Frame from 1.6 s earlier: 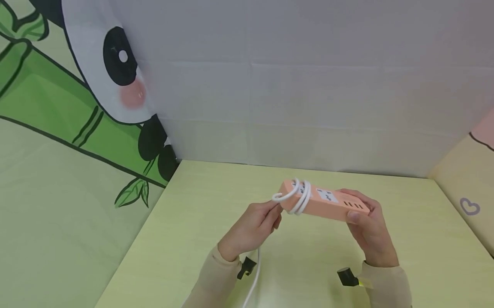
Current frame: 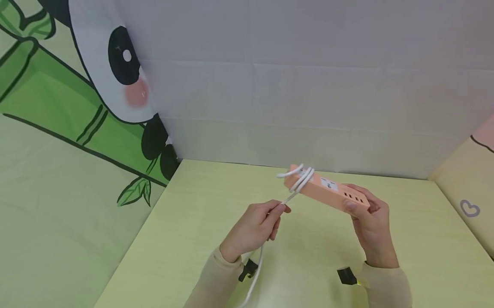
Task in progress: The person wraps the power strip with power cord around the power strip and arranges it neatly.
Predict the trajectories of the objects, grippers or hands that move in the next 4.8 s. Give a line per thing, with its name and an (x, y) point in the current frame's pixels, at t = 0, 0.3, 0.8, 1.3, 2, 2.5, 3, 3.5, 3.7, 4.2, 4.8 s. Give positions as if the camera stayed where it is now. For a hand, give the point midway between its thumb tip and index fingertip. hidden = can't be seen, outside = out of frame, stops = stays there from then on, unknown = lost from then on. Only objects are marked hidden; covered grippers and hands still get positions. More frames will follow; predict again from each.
pink power strip with white cord: (326, 190) (336, 186) (332, 184) (339, 180) (334, 180) (333, 180) (323, 185) (316, 192) (313, 200) (312, 213) (307, 229)
left hand: (282, 211) (285, 213) (284, 215) (282, 218) (286, 216) (289, 215) (280, 208) (273, 203) (269, 205) (265, 204) (267, 207)
right hand: (339, 191) (347, 188) (343, 188) (347, 187) (341, 186) (340, 188) (330, 194) (324, 200) (322, 206) (322, 215) (317, 228)

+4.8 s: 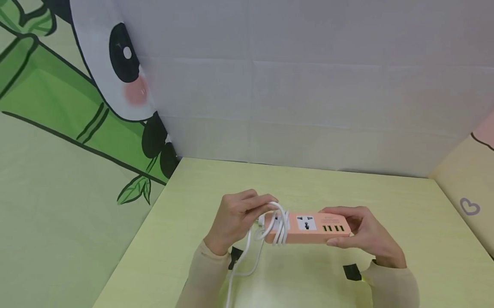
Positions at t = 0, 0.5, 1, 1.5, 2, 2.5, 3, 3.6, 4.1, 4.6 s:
pink power strip with white cord: (307, 228) (307, 233) (311, 232) (316, 237) (318, 243) (319, 207) (321, 199) (323, 196) (333, 196) (331, 195)
left hand: (268, 206) (273, 210) (281, 214) (285, 221) (282, 223) (282, 213) (285, 210) (287, 216) (288, 223) (282, 224)
right hand: (317, 226) (316, 230) (319, 226) (324, 225) (327, 230) (328, 205) (331, 201) (333, 199) (343, 201) (340, 201)

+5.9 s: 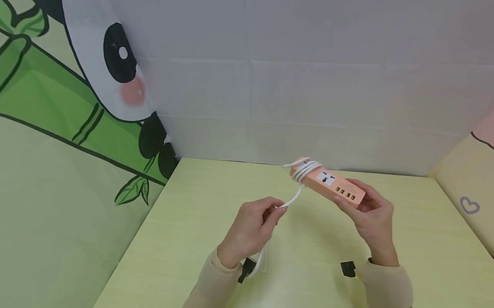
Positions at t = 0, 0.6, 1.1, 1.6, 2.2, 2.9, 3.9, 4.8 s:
pink power strip with white cord: (327, 182) (313, 199) (304, 222) (306, 243) (313, 257) (318, 255) (314, 225) (347, 193)
left hand: (279, 209) (268, 202) (267, 206) (272, 223) (280, 235) (285, 233) (278, 220) (287, 215)
right hand: (335, 191) (321, 205) (313, 224) (317, 238) (320, 242) (326, 238) (323, 215) (354, 194)

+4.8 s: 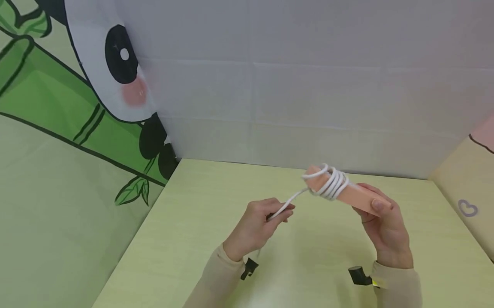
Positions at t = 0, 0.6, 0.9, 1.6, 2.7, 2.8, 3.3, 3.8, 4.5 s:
pink power strip with white cord: (347, 191) (337, 186) (331, 186) (323, 187) (326, 186) (326, 186) (327, 185) stops
left hand: (287, 213) (292, 222) (285, 220) (280, 213) (267, 208) (265, 207) (263, 207) (260, 202) (255, 197)
right hand: (354, 192) (347, 187) (341, 187) (333, 191) (335, 192) stops

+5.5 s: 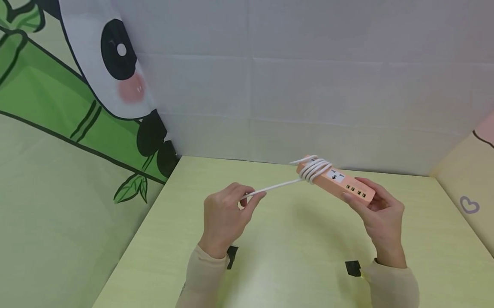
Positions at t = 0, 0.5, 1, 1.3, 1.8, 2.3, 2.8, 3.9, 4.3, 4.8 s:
pink power strip with white cord: (336, 181) (323, 186) (307, 199) (305, 206) (308, 214) (309, 222) (307, 228) (305, 236) (316, 236) (322, 226)
left hand: (252, 194) (254, 196) (249, 199) (253, 198) (259, 196) (262, 197) (264, 201) (274, 215) (283, 217) (293, 216)
right hand: (344, 187) (331, 194) (317, 204) (316, 210) (318, 216) (319, 221) (319, 225) (316, 228) (324, 226) (332, 216)

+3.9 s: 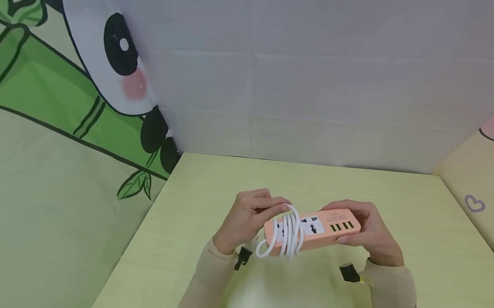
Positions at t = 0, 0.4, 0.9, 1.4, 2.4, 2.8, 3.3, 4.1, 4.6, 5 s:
pink power strip with white cord: (313, 230) (323, 230) (330, 220) (333, 200) (330, 180) (328, 180) (326, 175) (322, 184) (312, 182) (308, 193)
left hand: (281, 210) (290, 211) (300, 210) (294, 209) (287, 214) (285, 217) (289, 210) (286, 207) (278, 192) (278, 194)
right hand: (323, 223) (332, 220) (339, 210) (344, 196) (340, 180) (338, 181) (335, 178) (330, 188) (319, 186) (316, 193)

